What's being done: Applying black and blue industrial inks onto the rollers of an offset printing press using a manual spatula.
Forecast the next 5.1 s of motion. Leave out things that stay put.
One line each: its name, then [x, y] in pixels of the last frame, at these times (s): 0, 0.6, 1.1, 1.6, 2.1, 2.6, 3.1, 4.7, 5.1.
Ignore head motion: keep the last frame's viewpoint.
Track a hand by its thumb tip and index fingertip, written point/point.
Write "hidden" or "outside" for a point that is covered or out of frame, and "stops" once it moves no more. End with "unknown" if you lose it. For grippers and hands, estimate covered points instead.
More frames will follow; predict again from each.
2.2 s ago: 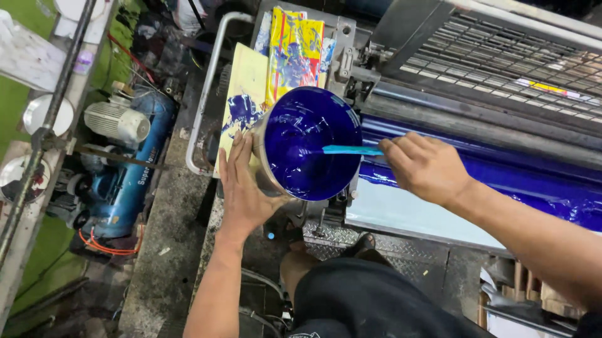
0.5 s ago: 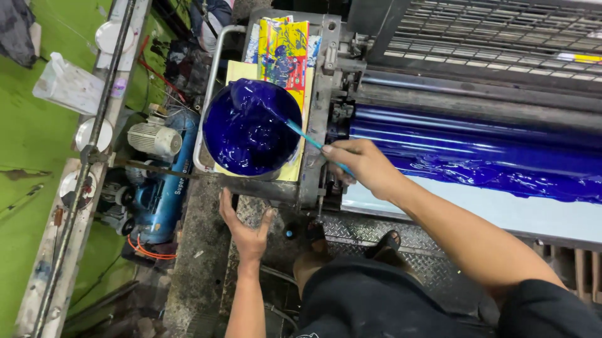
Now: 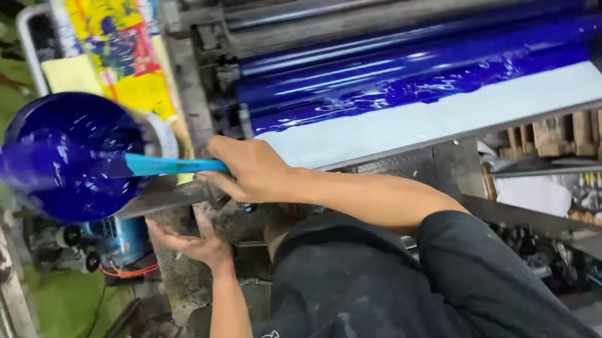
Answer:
turquoise ink spatula: [132, 165] [418, 91] [345, 72] [356, 58] [356, 75] [378, 114] [440, 99] [586, 50] [542, 59]
left hand: [206, 214]/[151, 220] [241, 165]/[206, 176] [259, 158]/[225, 164] [260, 156]/[229, 159] [262, 154]/[231, 156] [265, 155]/[233, 153] [250, 159]/[220, 159] unknown
right hand: [206, 179]/[213, 160] [451, 107]/[451, 91] [360, 50]/[361, 52] [385, 33]/[393, 22] [377, 69]/[380, 54] [406, 120]/[417, 118] [460, 108]/[471, 111] outside [575, 59]/[565, 47]

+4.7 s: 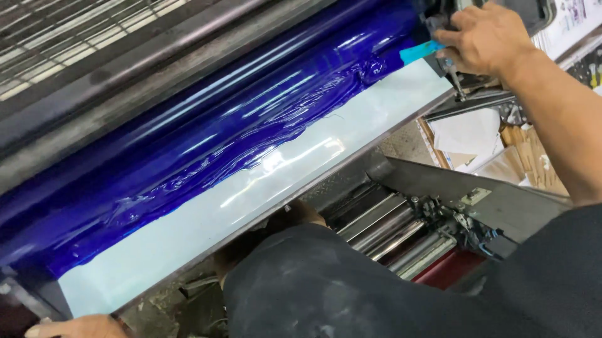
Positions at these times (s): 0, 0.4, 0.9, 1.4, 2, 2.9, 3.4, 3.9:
turquoise ink spatula: [414, 53] [356, 94] [252, 152] [134, 220] [127, 172] [362, 56] outside [392, 52]
right hand: [446, 52]/[445, 35] [385, 90]/[373, 76] [278, 146]/[267, 132] [155, 217]/[158, 202] [121, 206]/[128, 197] [338, 84]/[340, 81] [424, 35]/[425, 28] [419, 47]/[416, 39]

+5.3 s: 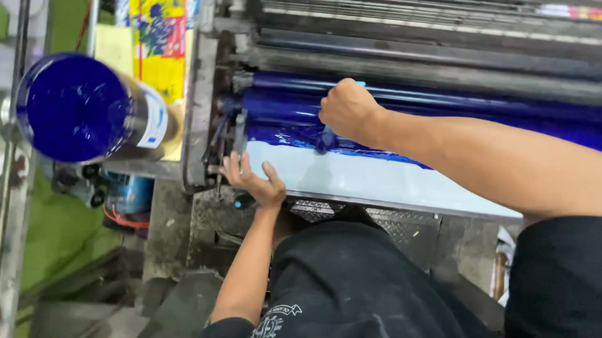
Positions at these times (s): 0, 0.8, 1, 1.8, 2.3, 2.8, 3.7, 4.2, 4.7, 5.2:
turquoise ink spatula: [329, 131] [313, 118] [349, 123] [501, 138] [581, 152] [587, 150] [393, 115] [372, 95] [423, 89] [352, 108]
left hand: [261, 163]/[238, 155] [265, 162]/[241, 154] [264, 160]/[240, 151] [257, 154]/[236, 143] [253, 154]/[228, 145] [265, 148]/[248, 133] [271, 151]/[257, 139] [269, 150]/[256, 139] [267, 150]/[254, 140] [264, 151]/[249, 142]
right hand: [335, 120]/[342, 122] [318, 103]/[318, 98] [355, 107]/[356, 104] [521, 127]/[524, 130] outside outside [396, 96]/[402, 96] [376, 80]/[388, 62] [446, 76]/[459, 65] [372, 97]/[365, 90]

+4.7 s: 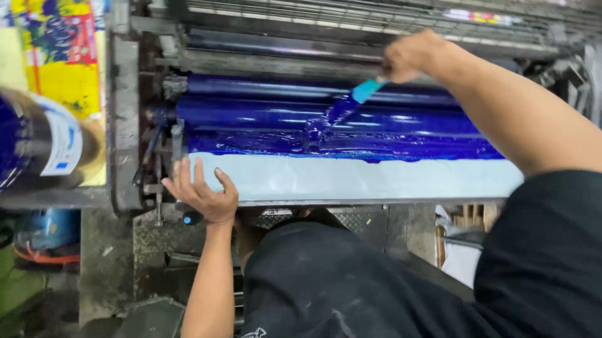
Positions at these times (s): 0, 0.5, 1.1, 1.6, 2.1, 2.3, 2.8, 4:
turquoise ink spatula: [362, 93] [298, 115] [326, 93] [201, 50] outside outside hidden hidden
left hand: [213, 168]/[196, 159] [210, 169]/[192, 162] [210, 169]/[193, 162] [219, 172]/[198, 162] [249, 204]/[240, 190] [274, 226]/[279, 216] [355, 228]/[359, 208] [362, 217]/[347, 201]
right hand: [381, 81]/[391, 69] [316, 104]/[309, 96] [351, 89]/[346, 80] [290, 81]/[258, 34] outside [6, 244]/outside [416, 219]/[424, 195] [421, 229]/[428, 225]

